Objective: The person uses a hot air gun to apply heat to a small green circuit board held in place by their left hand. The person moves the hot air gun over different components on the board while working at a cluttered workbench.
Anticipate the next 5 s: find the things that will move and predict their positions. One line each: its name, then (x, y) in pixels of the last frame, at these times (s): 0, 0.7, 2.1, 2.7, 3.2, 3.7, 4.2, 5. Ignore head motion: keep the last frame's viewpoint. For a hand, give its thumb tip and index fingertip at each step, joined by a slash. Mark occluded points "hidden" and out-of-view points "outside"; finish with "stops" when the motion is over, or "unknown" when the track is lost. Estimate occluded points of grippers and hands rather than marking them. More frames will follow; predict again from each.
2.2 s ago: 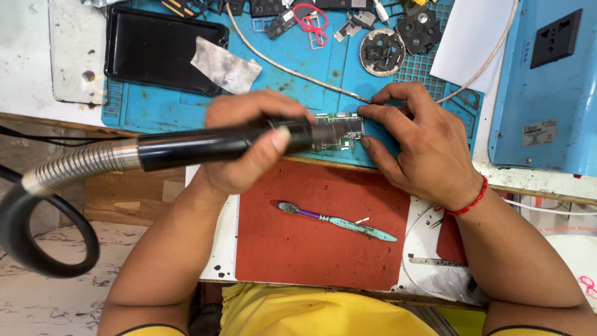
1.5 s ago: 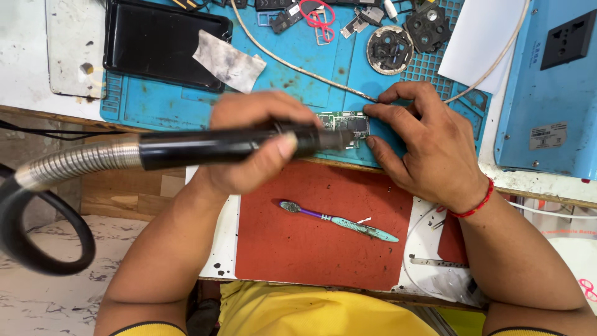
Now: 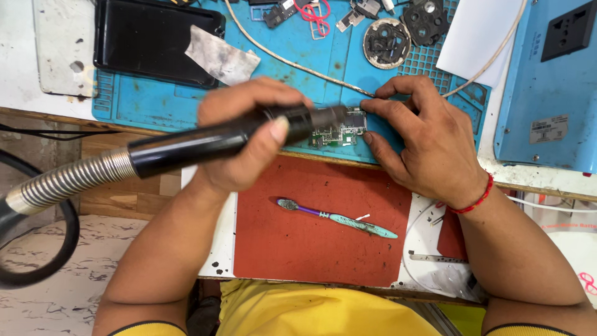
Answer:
black hot air gun with metal hose: (205, 143) (211, 145) (203, 137) (210, 154) (199, 142) (201, 137) (208, 142) (190, 140)
left hand: (284, 135)/(299, 111) (292, 137)/(304, 107) (281, 120)/(290, 91) (291, 144)/(306, 116) (284, 139)/(299, 111) (288, 134)/(301, 111) (290, 139)/(302, 114) (264, 119)/(279, 92)

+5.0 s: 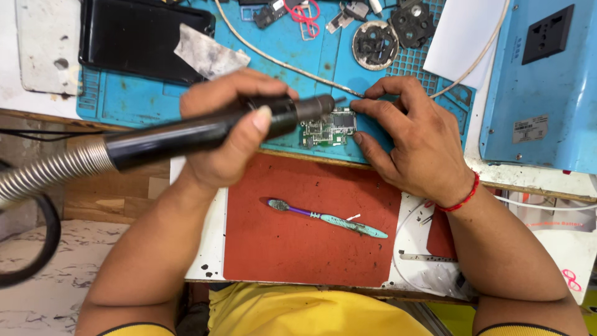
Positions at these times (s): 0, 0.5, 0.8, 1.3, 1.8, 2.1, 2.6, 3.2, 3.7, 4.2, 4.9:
black hot air gun with metal hose: (185, 135) (190, 127) (202, 139) (196, 141) (197, 144) (195, 131) (194, 136) (195, 137) (195, 141) (199, 141) (191, 135)
left hand: (261, 115)/(276, 90) (270, 107)/(280, 78) (288, 141)/(299, 114) (281, 132)/(291, 103) (280, 132)/(292, 105) (279, 123)/(292, 96) (283, 137)/(295, 113) (281, 133)/(293, 106) (284, 142)/(298, 115) (280, 129)/(292, 103) (279, 128)/(294, 99)
right hand: (360, 136)/(358, 108) (361, 134)/(360, 103) (360, 136)/(359, 105) (363, 129)/(362, 100) (366, 130)/(363, 96) (365, 135)/(364, 104) stops

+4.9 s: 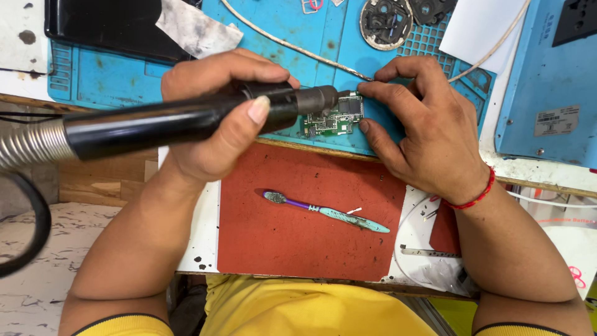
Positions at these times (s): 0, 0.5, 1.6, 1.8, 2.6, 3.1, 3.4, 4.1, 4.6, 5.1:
black hot air gun with metal hose: (166, 123) (172, 129) (167, 127) (172, 131) (177, 137) (161, 124) (161, 116) (163, 125) (172, 131) (170, 118)
left hand: (267, 114)/(287, 80) (275, 125)/(287, 93) (264, 117)/(281, 86) (267, 117)/(281, 83) (273, 121)/(286, 92) (259, 111)/(280, 80) (260, 111)/(280, 83) (262, 125)/(285, 92) (269, 119)/(285, 90) (265, 110)/(284, 79)

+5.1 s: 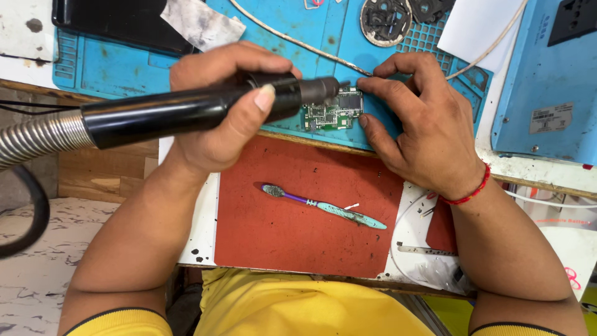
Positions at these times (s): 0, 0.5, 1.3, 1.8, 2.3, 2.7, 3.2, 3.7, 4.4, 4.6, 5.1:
black hot air gun with metal hose: (174, 112) (175, 115) (178, 133) (180, 138) (179, 134) (186, 133) (189, 139) (178, 126) (180, 127) (184, 133) (181, 118)
left hand: (268, 105)/(287, 76) (271, 108)/(287, 82) (269, 118)/(287, 83) (274, 120)/(290, 86) (275, 117)/(288, 86) (277, 125)/(290, 94) (278, 135)/(293, 103) (270, 118)/(286, 88) (273, 117)/(289, 86) (279, 121)/(291, 95) (272, 105)/(284, 76)

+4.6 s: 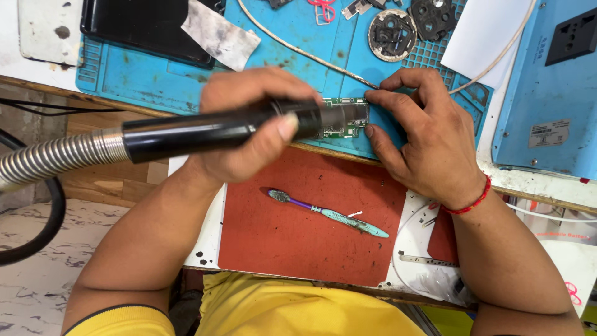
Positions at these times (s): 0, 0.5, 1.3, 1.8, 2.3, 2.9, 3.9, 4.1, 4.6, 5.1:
black hot air gun with metal hose: (203, 132) (201, 118) (207, 135) (195, 121) (197, 116) (196, 127) (192, 117) (198, 122) (190, 120) (180, 115)
left hand: (292, 123)/(303, 100) (286, 108)/(298, 83) (292, 129)/(307, 100) (285, 113)/(299, 90) (290, 121)/(304, 105) (284, 112)/(300, 94) (283, 107)/(300, 87) (284, 110)/(303, 90) (280, 108)/(297, 88) (270, 104)/(288, 87)

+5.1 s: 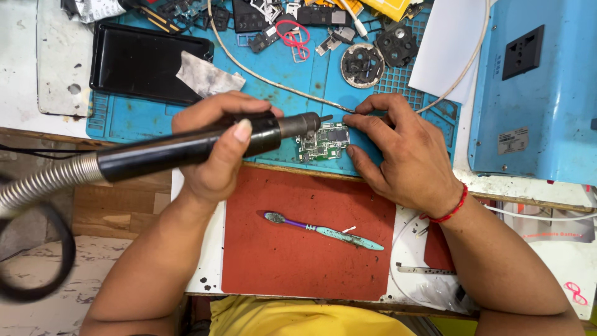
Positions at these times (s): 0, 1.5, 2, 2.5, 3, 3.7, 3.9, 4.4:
black hot air gun with metal hose: (175, 150) (188, 152) (190, 158) (194, 156) (184, 151) (188, 164) (199, 156) (219, 70)
left hand: (251, 134)/(269, 118) (263, 143)/(279, 126) (266, 144)/(281, 122) (270, 142)/(282, 119) (261, 137)/(275, 118) (259, 140)/(267, 112) (271, 152)/(284, 126) (313, 105)/(313, 87)
right hand: (353, 149)/(350, 121) (354, 148)/(349, 120) (352, 149)/(348, 121) (352, 150)/(349, 122) (353, 150)/(349, 123) (352, 148)/(349, 120) (350, 147)/(347, 119) (341, 152)/(344, 119)

